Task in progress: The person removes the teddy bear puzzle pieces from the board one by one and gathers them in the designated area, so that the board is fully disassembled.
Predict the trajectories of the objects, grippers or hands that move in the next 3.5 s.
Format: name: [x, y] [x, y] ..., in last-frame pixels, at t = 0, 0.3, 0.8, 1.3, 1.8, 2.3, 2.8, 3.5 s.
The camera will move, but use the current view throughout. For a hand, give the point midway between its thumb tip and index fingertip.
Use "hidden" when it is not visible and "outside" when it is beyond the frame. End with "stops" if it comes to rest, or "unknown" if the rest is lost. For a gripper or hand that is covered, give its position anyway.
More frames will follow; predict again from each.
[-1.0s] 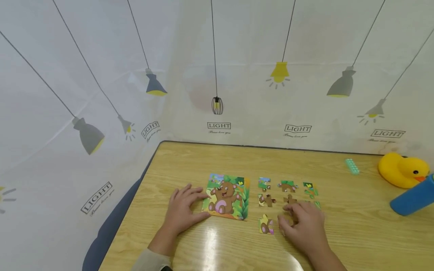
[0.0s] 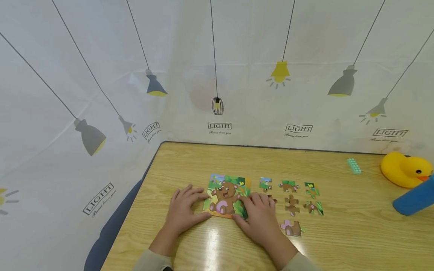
green leafy corner puzzle piece: [239, 209] [240, 209] [242, 210] [242, 210] [241, 210] [242, 212] [257, 214] [280, 218]
right hand: [235, 203] [234, 203] [235, 204] [235, 204] [235, 205] [235, 204] [239, 206] [277, 218]

